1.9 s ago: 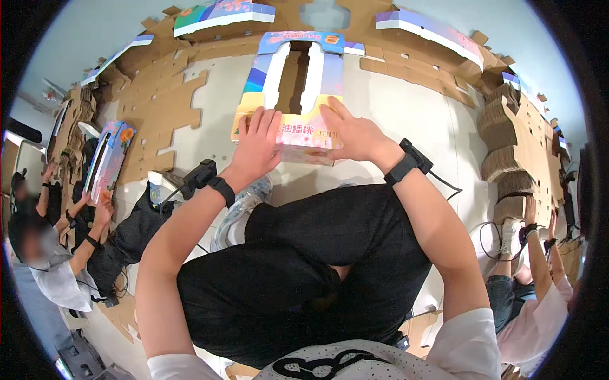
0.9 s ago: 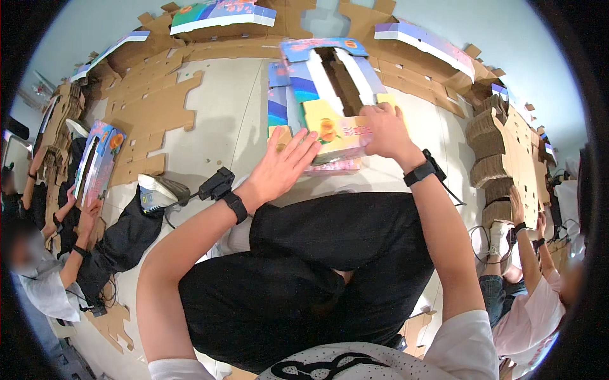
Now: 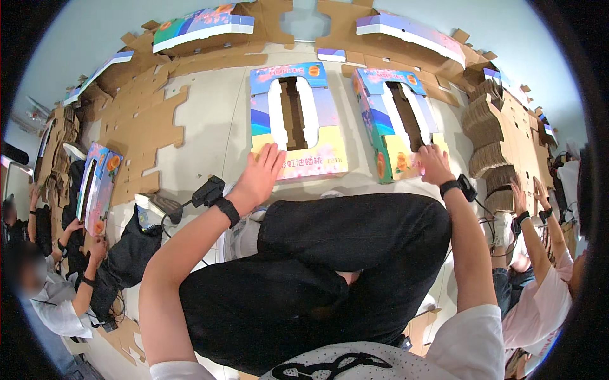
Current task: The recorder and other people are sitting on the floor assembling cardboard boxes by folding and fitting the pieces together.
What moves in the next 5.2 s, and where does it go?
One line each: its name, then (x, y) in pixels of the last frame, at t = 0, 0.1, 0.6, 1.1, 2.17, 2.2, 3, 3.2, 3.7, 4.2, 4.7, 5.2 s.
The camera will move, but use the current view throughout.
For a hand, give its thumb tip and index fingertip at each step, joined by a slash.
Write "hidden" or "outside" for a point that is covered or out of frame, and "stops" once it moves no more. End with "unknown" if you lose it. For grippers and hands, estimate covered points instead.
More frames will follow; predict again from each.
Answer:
colorful printed cardboard fruit box: (400, 121) (406, 130) (435, 160) (538, 233) stops
colorful printed cardboard fruit box: (296, 120) (296, 120) (296, 120) (296, 120) (296, 120) (296, 120) (296, 120) (296, 120) (287, 118) (286, 123) (282, 133) (281, 135)
left hand: (269, 179)/(280, 151) (265, 181)/(275, 152) (257, 183)/(263, 156) (281, 193)/(283, 185) (363, 202)/(384, 184) (365, 200)/(386, 183) (351, 190)/(373, 181) (301, 188)/(315, 154) (270, 185)/(286, 145) (271, 173)/(287, 144) (284, 187)/(286, 161) (299, 191)/(303, 184)
right hand: (424, 176)/(422, 154) (422, 183)/(425, 159) (434, 222)/(447, 198) (369, 173)/(369, 149) (288, 135)/(277, 154) (292, 130)/(280, 150) (288, 152)/(293, 143) (297, 175)/(299, 154) (315, 188)/(304, 138) (309, 175)/(310, 132) (306, 201)/(316, 182) (301, 204)/(311, 184)

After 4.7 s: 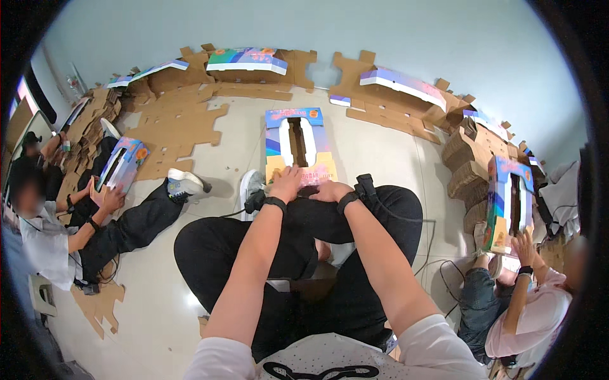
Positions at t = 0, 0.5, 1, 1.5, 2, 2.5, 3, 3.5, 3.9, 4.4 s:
left hand: (294, 190)/(298, 170) (305, 194)/(308, 191) (283, 176)/(272, 167) (290, 176)/(268, 174) (301, 166)/(278, 160) (288, 171)/(270, 164) (290, 172)/(274, 163) (283, 177)/(275, 168) (284, 180)/(281, 171) (282, 183)/(282, 172)
right hand: (310, 202)/(318, 192) (306, 198)/(315, 189) (311, 219)/(324, 212) (323, 171)/(337, 161) (326, 171)/(346, 165) (331, 166)/(341, 183) (339, 162)/(341, 164) (328, 169)/(330, 171) (315, 175)/(332, 167) (305, 177)/(323, 166)

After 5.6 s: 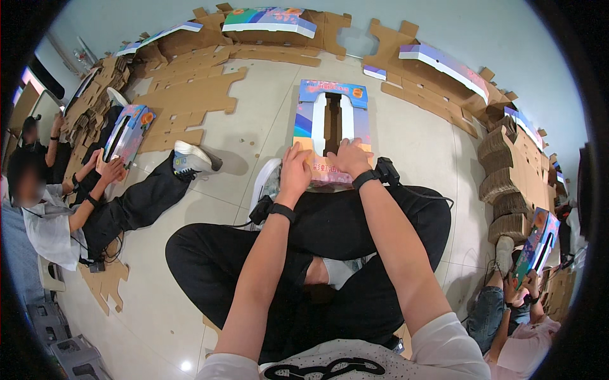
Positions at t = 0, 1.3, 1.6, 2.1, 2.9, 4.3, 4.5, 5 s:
colorful printed cardboard fruit box: (332, 131) (341, 124) (364, 124) (360, 127) (375, 132) stops
colorful printed cardboard fruit box: (127, 139) (127, 139) (127, 139) (127, 139) (127, 139) (257, 96) (260, 82) (311, 124)
left hand: (303, 162)/(308, 151) (312, 163)/(302, 145) (314, 166)/(303, 148) (328, 180)/(316, 149) (264, 162)/(263, 133) (246, 140)/(253, 109) (237, 131)/(251, 105) (254, 133)/(278, 116)
right hand: (328, 155)/(348, 143) (317, 164)/(330, 155) (325, 152)/(345, 142) (321, 155)/(335, 133) (369, 175)/(352, 134) (347, 173)/(351, 151) (348, 148)/(351, 115) (360, 154)/(347, 118)

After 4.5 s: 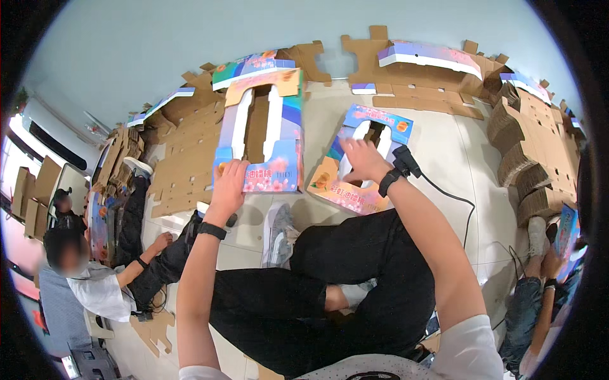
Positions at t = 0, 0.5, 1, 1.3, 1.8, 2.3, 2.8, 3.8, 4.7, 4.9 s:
colorful printed cardboard fruit box: (362, 157) (362, 157) (362, 157) (362, 157) (362, 157) (363, 196) (348, 193) (333, 199) stops
colorful printed cardboard fruit box: (261, 131) (316, 162) (352, 136) (358, 147) (355, 149) (344, 146) (321, 138) (344, 151) (358, 149) (354, 145)
left hand: (243, 189)/(247, 164) (256, 188)/(273, 168) (292, 210)/(291, 185) (307, 218)/(304, 193) (310, 195)/(309, 182) (325, 180)/(319, 172) (302, 180)/(298, 174) (322, 175)/(317, 170) (324, 175)/(327, 175) (322, 177)/(327, 177)
right hand: (348, 178)/(344, 145) (360, 182)/(338, 151) (351, 181)/(363, 137) (366, 176)/(374, 131) (389, 151)/(397, 131) (412, 186)/(396, 188) (399, 178)/(390, 177) (410, 374)/(414, 365) (406, 366)/(411, 360) (449, 256)/(441, 246)

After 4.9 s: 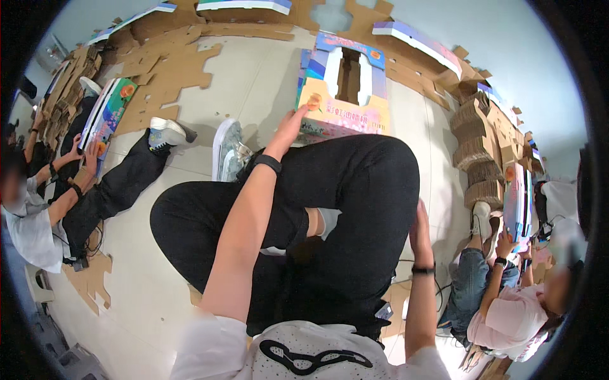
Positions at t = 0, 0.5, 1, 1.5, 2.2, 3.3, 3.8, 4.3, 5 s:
colorful printed cardboard fruit box: (345, 85) (315, 73) (305, 70) (306, 66) (306, 63) (306, 84) stops
left hand: (304, 106)/(303, 111) (273, 97)/(272, 101) (263, 94)/(259, 103) (270, 89)/(260, 96) (271, 97)/(260, 94) (353, 280)/(338, 262) (358, 290)/(347, 284) (369, 287)/(366, 277) (362, 277)/(353, 272)
right hand: (413, 207)/(404, 198) (358, 100)/(341, 106) (350, 98)/(340, 101) (367, 132)/(360, 131) (373, 307)/(376, 306) (356, 321)/(360, 315) (361, 329)/(352, 315) (390, 309)/(373, 304) (391, 313)/(385, 304)

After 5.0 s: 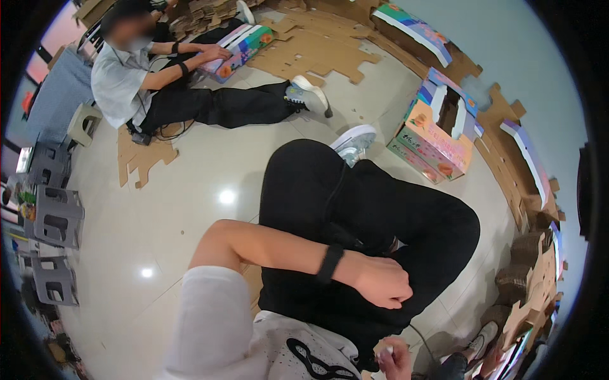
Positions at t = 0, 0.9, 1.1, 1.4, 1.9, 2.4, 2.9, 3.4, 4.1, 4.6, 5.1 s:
crumpled white tissue: (388, 351) (355, 239) (343, 251) (345, 250) (346, 257) (366, 324) (405, 265) (410, 259) (332, 306) (356, 265) (359, 323)
left hand: (396, 306)/(390, 299) (356, 250)/(367, 231) (342, 245)/(347, 238) (342, 238)/(346, 238) (340, 258)/(343, 250) (337, 309)/(351, 294) (363, 258)/(386, 262) (365, 242)/(405, 245) (346, 299)/(344, 292) (352, 265)/(350, 253) (327, 372)/(358, 359)
right hand: (381, 356)/(383, 346) (352, 246)/(359, 235) (346, 259)/(352, 249) (343, 261)/(354, 242) (350, 266)/(356, 253) (363, 307)/(377, 290) (339, 296)/(348, 277) (339, 292)/(347, 269) (331, 301)/(336, 275) (353, 274)/(365, 261) outside

